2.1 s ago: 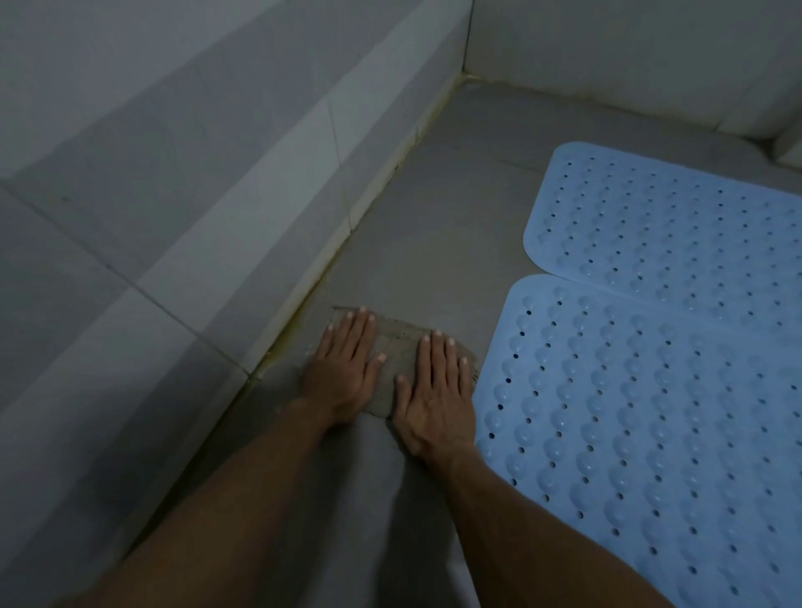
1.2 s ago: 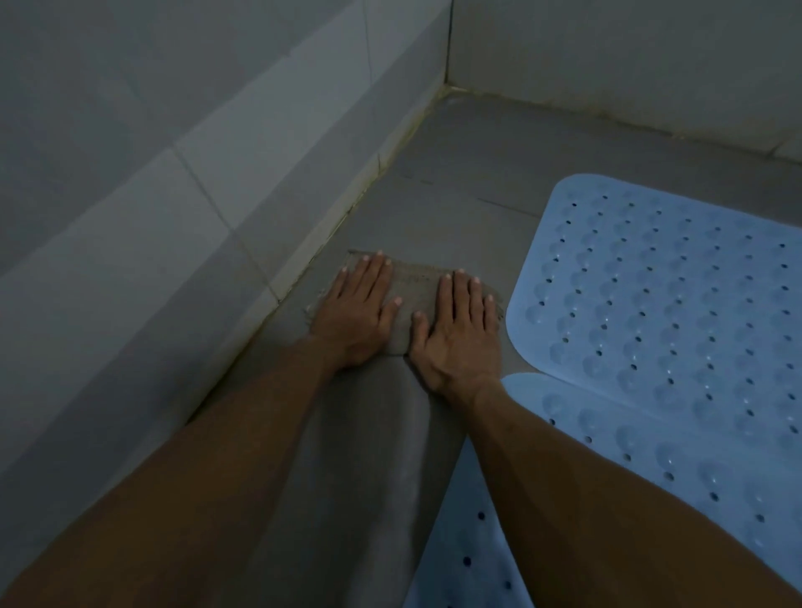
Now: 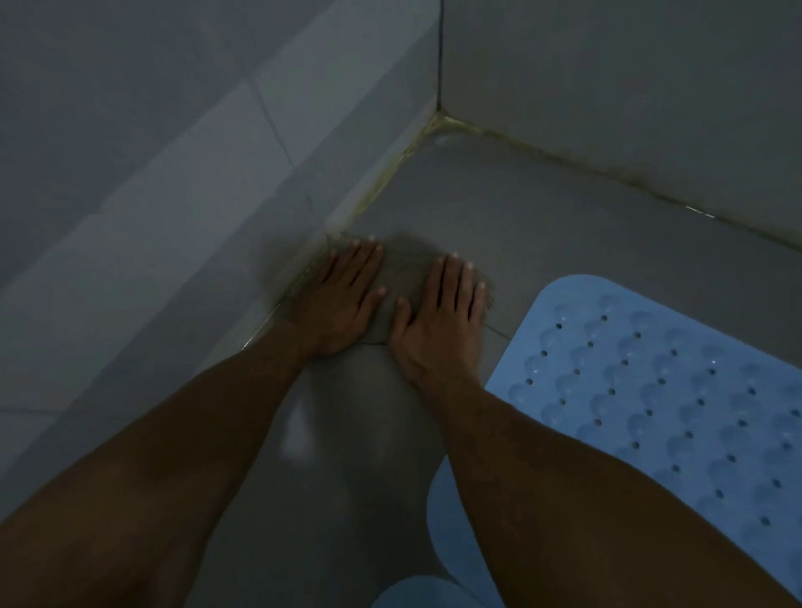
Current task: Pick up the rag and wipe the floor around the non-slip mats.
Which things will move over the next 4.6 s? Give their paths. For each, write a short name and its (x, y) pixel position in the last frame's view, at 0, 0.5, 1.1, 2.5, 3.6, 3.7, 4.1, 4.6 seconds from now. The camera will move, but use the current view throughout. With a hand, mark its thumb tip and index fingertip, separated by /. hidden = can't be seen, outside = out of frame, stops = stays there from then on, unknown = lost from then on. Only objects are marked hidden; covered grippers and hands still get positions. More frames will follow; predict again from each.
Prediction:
gray-brown rag: (401, 295) (531, 216) (704, 262) outside outside outside outside outside
left hand: (379, 288)/(377, 247) (515, 207)/(501, 173) (687, 253)/(669, 208) outside outside outside outside outside
right hand: (405, 300)/(444, 263) (550, 220)/(575, 185) (735, 277)/(755, 246) outside outside outside outside outside

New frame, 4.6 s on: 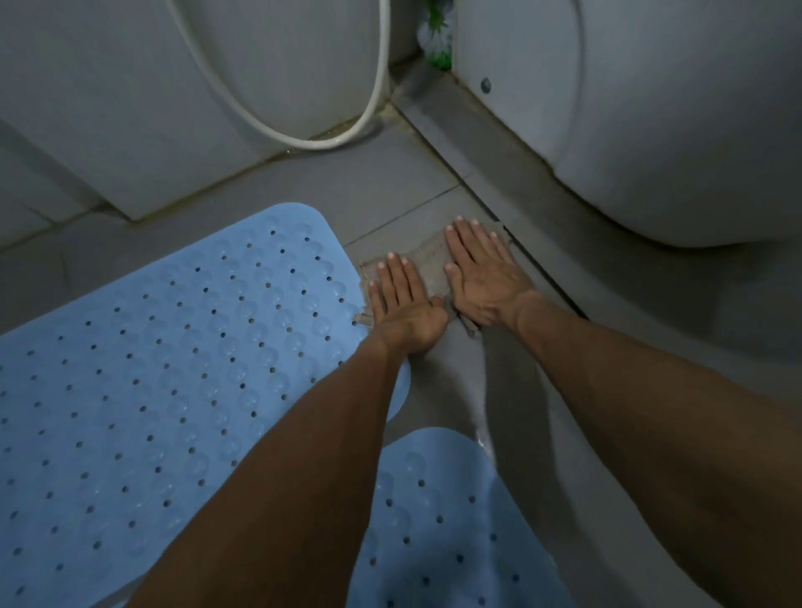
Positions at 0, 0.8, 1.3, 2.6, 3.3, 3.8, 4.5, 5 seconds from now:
gray-brown rag: (430, 273) (468, 319) (563, 408) outside outside hidden hidden hidden
left hand: (435, 293)/(402, 259) (473, 339)/(437, 300) (575, 433)/(542, 374) outside outside unknown
right hand: (451, 263)/(454, 226) (489, 313)/(489, 273) (595, 425)/(596, 373) outside outside unknown

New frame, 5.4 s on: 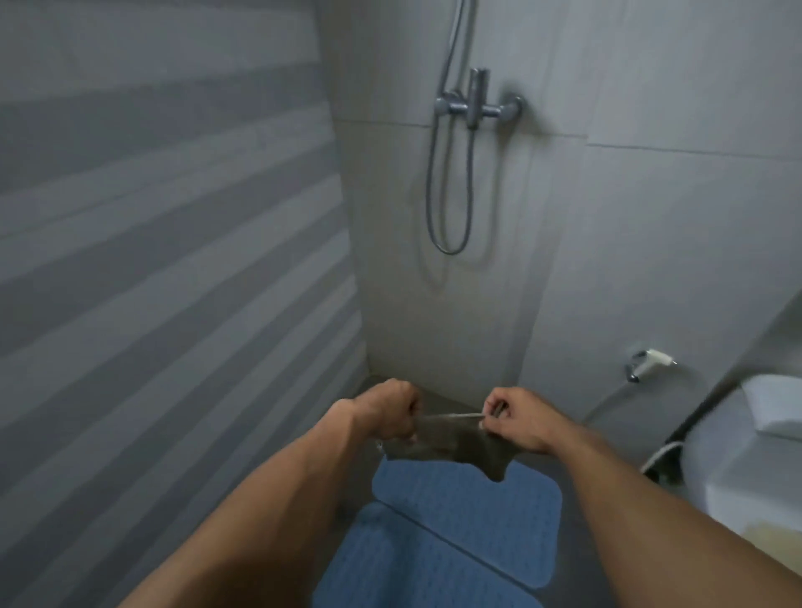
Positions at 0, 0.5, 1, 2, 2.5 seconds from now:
gray-brown rag: (449, 441) (134, 480) outside hidden hidden
left hand: (411, 438)/(409, 420) (53, 488)/(51, 474) outside unknown
right hand: (481, 424)/(486, 422) (170, 423)/(173, 416) outside unknown

